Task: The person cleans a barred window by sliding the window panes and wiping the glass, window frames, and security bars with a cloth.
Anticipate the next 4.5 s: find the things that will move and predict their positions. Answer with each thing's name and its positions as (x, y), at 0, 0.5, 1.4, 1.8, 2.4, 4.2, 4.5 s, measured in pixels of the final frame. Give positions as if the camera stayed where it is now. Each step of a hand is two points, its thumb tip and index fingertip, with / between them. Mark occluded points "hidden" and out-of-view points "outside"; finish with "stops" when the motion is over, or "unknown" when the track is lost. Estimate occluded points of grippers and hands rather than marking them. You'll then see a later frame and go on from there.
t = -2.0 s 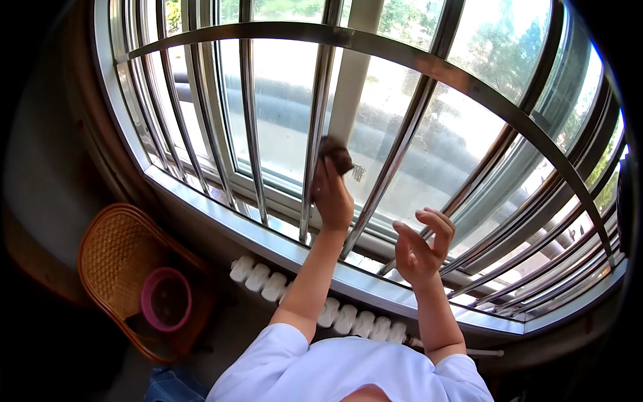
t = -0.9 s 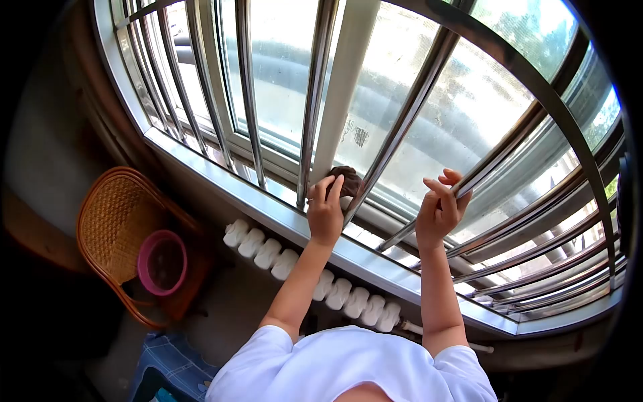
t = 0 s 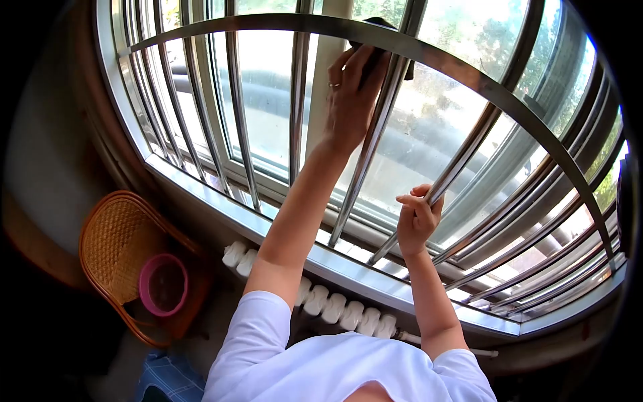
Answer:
dark brown cloth: (378, 48) (318, 183) (523, 251) (570, 154) (500, 271) (490, 250) (465, 264)
left hand: (376, 88)/(382, 64) (320, 200)/(325, 185) (428, 166)/(436, 150) (450, 173)/(441, 146) (444, 184)/(439, 156) (476, 227)/(478, 221) (476, 229)/(480, 221)
right hand: (408, 200)/(401, 197) (408, 206)/(407, 196) (507, 253)/(533, 244) (560, 162)/(578, 156) (500, 273)/(514, 271) (490, 252)/(495, 243) (473, 263)/(475, 258)

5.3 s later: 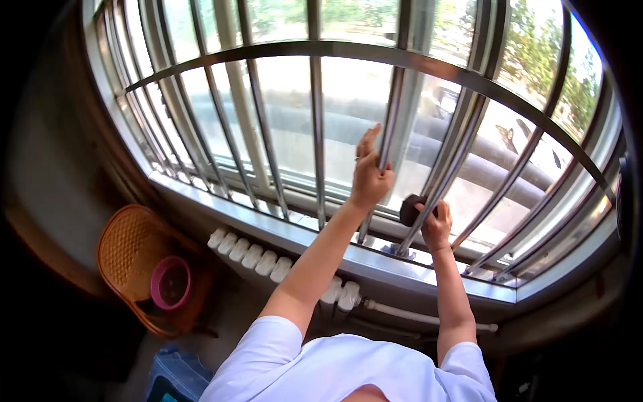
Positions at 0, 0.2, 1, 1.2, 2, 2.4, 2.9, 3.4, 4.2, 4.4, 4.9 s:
dark brown cloth: (413, 210) (448, 134) (543, 67) (509, 52) hidden outside hidden outside hidden hidden hidden
right hand: (422, 211)/(420, 203) (458, 151)/(464, 140) (534, 73)/(553, 50) (505, 42)/(498, 17) unknown

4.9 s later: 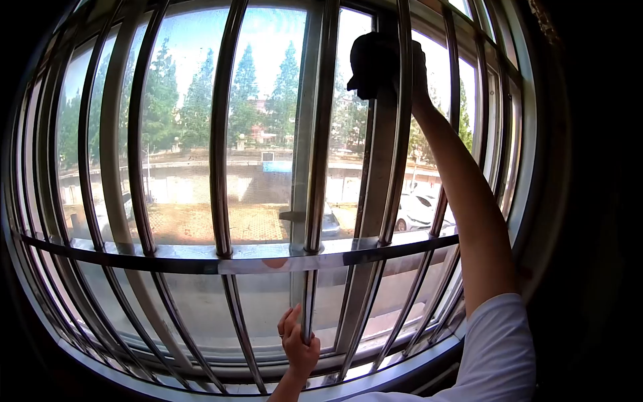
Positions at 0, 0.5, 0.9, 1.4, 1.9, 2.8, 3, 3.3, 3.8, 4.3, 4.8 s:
dark brown cloth: (374, 65) (423, 91) (378, 48) (423, 60) (380, 72) (378, 194) (381, 124) (390, 228) (365, 218) (417, 152) (355, 125)
right hand: (396, 52)/(387, 45) (430, 79)/(421, 63) (387, 41)/(387, 29) (417, 51)/(413, 53) (378, 54)/(373, 45) (385, 188)/(379, 177) (396, 122)/(393, 105) (381, 221)/(373, 218) (391, 204)/(376, 200) (414, 121)/(400, 107) (364, 104)/(351, 94)

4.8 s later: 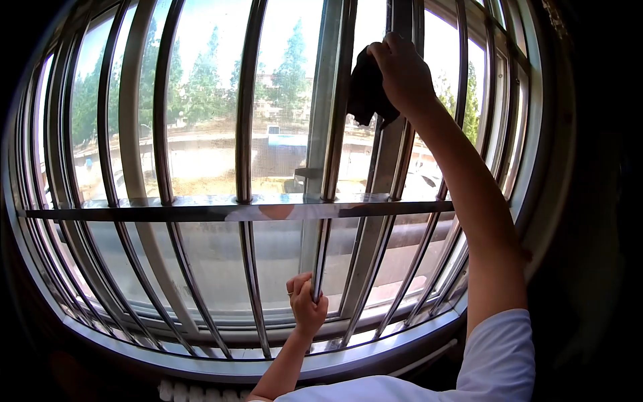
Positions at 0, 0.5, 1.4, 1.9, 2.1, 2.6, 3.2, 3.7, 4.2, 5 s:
dark brown cloth: (370, 88) (397, 117) (434, 248) (353, 261) (344, 325) (342, 306) (356, 347) (307, 358) (259, 364) (262, 361)
left hand: (318, 296)/(316, 294) (318, 295)/(317, 292) (317, 293)/(315, 290) (317, 293)/(316, 291) (318, 293)/(316, 291) (318, 292)/(316, 290) (315, 330)/(307, 317) outside outside outside
right hand: (379, 70)/(367, 60) (436, 102)/(413, 92) (439, 244)/(447, 225) (362, 260)/(364, 253) (350, 312)/(347, 309) (355, 300)/(352, 295) (343, 343)/(346, 335) (287, 370)/(282, 364) (261, 364)/(250, 355) (281, 355)/(271, 345)

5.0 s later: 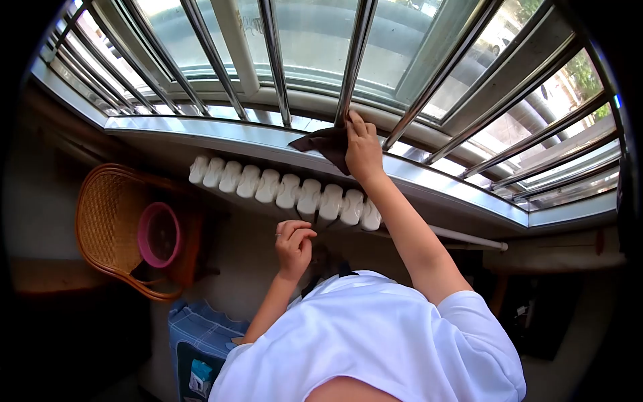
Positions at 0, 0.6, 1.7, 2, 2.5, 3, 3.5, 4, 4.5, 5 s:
dark brown cloth: (327, 145) (246, 180) (441, 188) (463, 186) (488, 186) (507, 201) (526, 214) (465, 215) (311, 184) (203, 153)
left hand: (307, 236)/(313, 235) (254, 181)/(238, 168) (428, 196)/(446, 183) (457, 200)/(467, 188) (480, 198)/(491, 186) (506, 209)/(514, 200) (521, 215)/(529, 209) (468, 238)/(476, 235) (315, 196)/(320, 189) (200, 159)/(196, 142)
right hand: (353, 145)/(346, 127) (330, 220)/(321, 202) (419, 274)/(415, 267) (430, 287)/(428, 281) (434, 297)/(433, 291) (443, 303)/(444, 297) (437, 320)/(439, 313) (445, 281)/(443, 276) (414, 235)/(407, 231) (305, 184)/(291, 183)

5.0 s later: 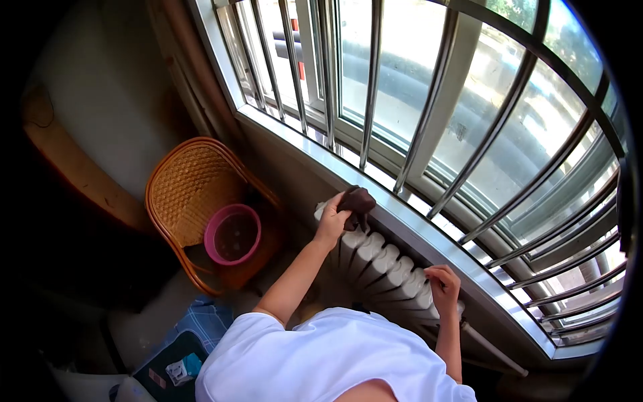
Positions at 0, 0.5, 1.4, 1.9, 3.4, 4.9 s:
dark brown cloth: (357, 206) (310, 14) (329, 101) outside hidden hidden
left hand: (351, 210)/(354, 192) (317, 27)/(306, 7) (322, 107)/(325, 92) outside unknown
right hand: (433, 275)/(426, 271) (348, 179)/(335, 173) (364, 119)/(354, 117) (370, 78)/(383, 67) (371, 81)/(371, 86) (369, 87)/(367, 90)

